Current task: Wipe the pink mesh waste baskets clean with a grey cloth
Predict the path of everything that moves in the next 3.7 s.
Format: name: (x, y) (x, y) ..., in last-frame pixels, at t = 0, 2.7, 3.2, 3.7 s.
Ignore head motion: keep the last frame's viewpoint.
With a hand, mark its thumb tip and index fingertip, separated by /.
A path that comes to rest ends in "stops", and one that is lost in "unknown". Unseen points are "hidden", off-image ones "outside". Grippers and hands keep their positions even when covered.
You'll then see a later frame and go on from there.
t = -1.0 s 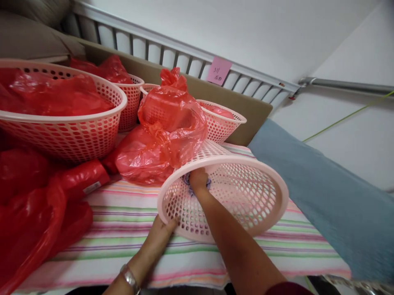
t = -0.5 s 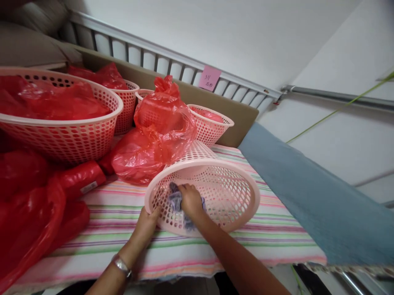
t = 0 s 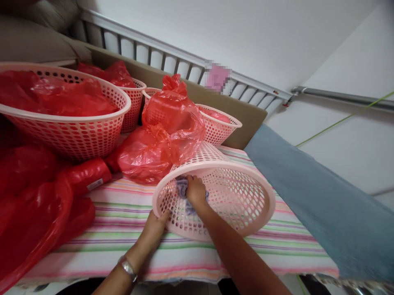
pink mesh waste basket: (212, 191) (202, 211) (205, 211) (210, 212)
grey cloth: (185, 192) hidden (193, 213) (192, 214)
left hand: (171, 208)/(170, 195) (172, 252)/(162, 223) (170, 249)/(163, 222) (171, 247)/(164, 222)

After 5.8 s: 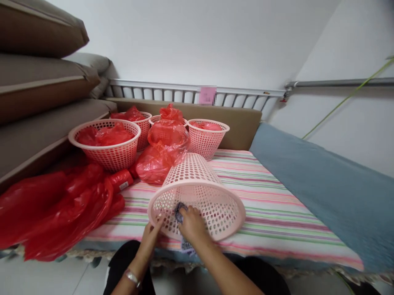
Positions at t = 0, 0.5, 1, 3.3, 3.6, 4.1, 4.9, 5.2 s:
pink mesh waste basket: (195, 198) (192, 198) (193, 196) (208, 202) (207, 203) (206, 203) (201, 198) (199, 197)
grey cloth: (182, 219) (182, 210) (182, 202) (198, 201) (191, 209) (192, 203) (183, 224) (184, 201)
left hand: (165, 218)/(165, 210) (164, 217)/(165, 226) (163, 216)/(166, 226) (180, 227)/(180, 235) (184, 231)/(185, 238) (183, 231)/(184, 240) (168, 220)/(169, 223) (168, 217)/(170, 222)
right hand: (184, 223)/(182, 215) (182, 201)/(180, 196) (177, 194)/(178, 188) (193, 180)/(192, 177) (191, 202)/(191, 194) (191, 189)/(190, 184) (184, 224)/(183, 216) (185, 194)/(185, 188)

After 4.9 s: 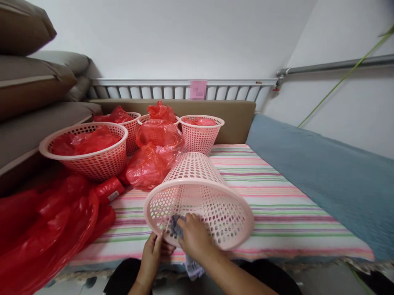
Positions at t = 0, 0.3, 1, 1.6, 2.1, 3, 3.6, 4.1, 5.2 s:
pink mesh waste basket: (198, 202) (197, 201) (194, 197) (196, 197) (198, 201) (195, 198) (189, 199) stops
grey cloth: (181, 234) (181, 207) (176, 225) (181, 193) (183, 219) (178, 219) (176, 214) (176, 200) (175, 198)
left hand: (163, 232)/(165, 235) (163, 230)/(166, 233) (165, 229)/(168, 233) (165, 227)/(169, 237) (164, 232)/(167, 239) (166, 231)/(170, 238) (157, 227)/(157, 231) (158, 226)/(159, 230) (160, 227)/(161, 230)
right hand: (182, 234)/(180, 225) (181, 198)/(181, 192) (175, 222)/(174, 213) (183, 185)/(181, 179) (184, 217)/(182, 209) (176, 213)/(176, 204) (175, 202)/(175, 197) (175, 189)/(175, 183) (175, 189)/(175, 185)

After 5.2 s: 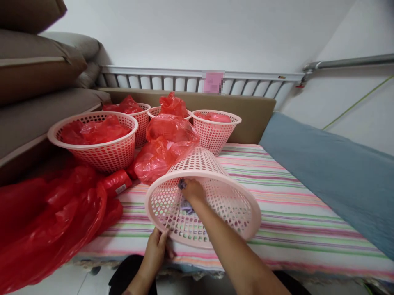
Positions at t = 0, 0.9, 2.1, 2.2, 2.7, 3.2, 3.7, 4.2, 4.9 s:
pink mesh waste basket: (202, 197) (210, 216) (206, 206) (206, 205) (206, 202) (208, 204) (213, 199) (205, 201) (211, 200)
grey cloth: (185, 197) (188, 239) (184, 239) (185, 224) (191, 203) (183, 237) (192, 195) (186, 223) (190, 197)
left hand: (170, 226)/(171, 229) (179, 239)/(177, 240) (174, 232)/(176, 240) (174, 231)/(177, 238) (165, 229)/(166, 235) (171, 231)/(173, 239) (177, 232)/(182, 245) (168, 230)/(169, 235) (172, 229)/(175, 238)
right hand: (186, 188)/(185, 182) (191, 233)/(187, 222) (187, 237)/(183, 227) (188, 214)/(184, 206) (187, 184)/(185, 180) (185, 235)/(182, 225) (189, 177)/(188, 173) (187, 217)/(185, 208) (188, 175)/(188, 170)

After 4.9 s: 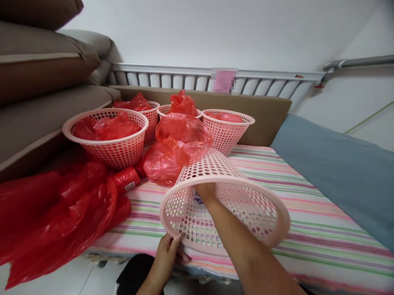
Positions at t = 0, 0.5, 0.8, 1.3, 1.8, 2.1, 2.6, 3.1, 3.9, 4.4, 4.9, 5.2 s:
pink mesh waste basket: (222, 202) (218, 202) (216, 201) (220, 201) (216, 203) (213, 201) (220, 199) (210, 202) (244, 237) outside (267, 290) (259, 279)
grey cloth: (198, 197) (192, 244) (193, 224) (199, 199) (188, 238) (191, 203) (195, 198) (192, 246) outside outside (292, 292) (332, 277)
left hand: (181, 230)/(183, 239) (183, 232)/(184, 238) (183, 231)/(184, 239) (173, 226)/(175, 229) (175, 227)/(175, 231) (175, 225)/(177, 232) (178, 227)/(182, 232) (180, 232)/(179, 233) (202, 196)/(204, 171) (287, 228)/(286, 228) (251, 260)/(255, 267) (244, 248)/(243, 231)
right hand: (197, 175)/(196, 170) (194, 243)/(191, 233) (196, 214)/(192, 205) (198, 179)/(196, 174) (187, 237)/(184, 227) (193, 192)/(192, 187) (196, 183)/(195, 178) (191, 242)/(186, 232) outside/(321, 271) outside outside/(317, 291) (339, 288)/(338, 252)

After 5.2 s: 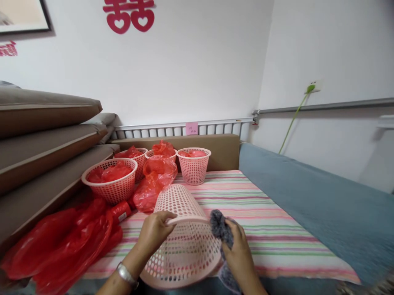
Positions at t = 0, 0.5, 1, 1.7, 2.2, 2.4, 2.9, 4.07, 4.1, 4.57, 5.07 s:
pink mesh waste basket: (180, 236) (175, 249) (173, 257) (170, 270) (171, 265) (170, 262) (168, 266) (168, 272) (168, 273) (173, 266) (175, 279)
grey cloth: (222, 236) (242, 228) (227, 231) (155, 240) (213, 188) (189, 202) (165, 229) (166, 240) (168, 242) (196, 230) (159, 257)
left hand: (173, 222)/(177, 216) (154, 232)/(153, 220) (152, 247)/(156, 231) (151, 252)/(152, 264) (152, 254)/(164, 234) (153, 248)/(163, 230) (154, 251)/(163, 231) (147, 276)/(161, 253) (145, 278)/(159, 255) (137, 273)/(142, 246) (147, 280)/(155, 278)
right hand: (225, 241)/(224, 222) (240, 217)/(241, 203) (228, 210)/(227, 208) (172, 233)/(155, 215) (224, 168)/(219, 160) (192, 200)/(180, 191) (171, 241)/(153, 224) (173, 250)/(169, 242) (175, 250)/(170, 241) (196, 224)/(197, 221) (158, 278)/(170, 251)

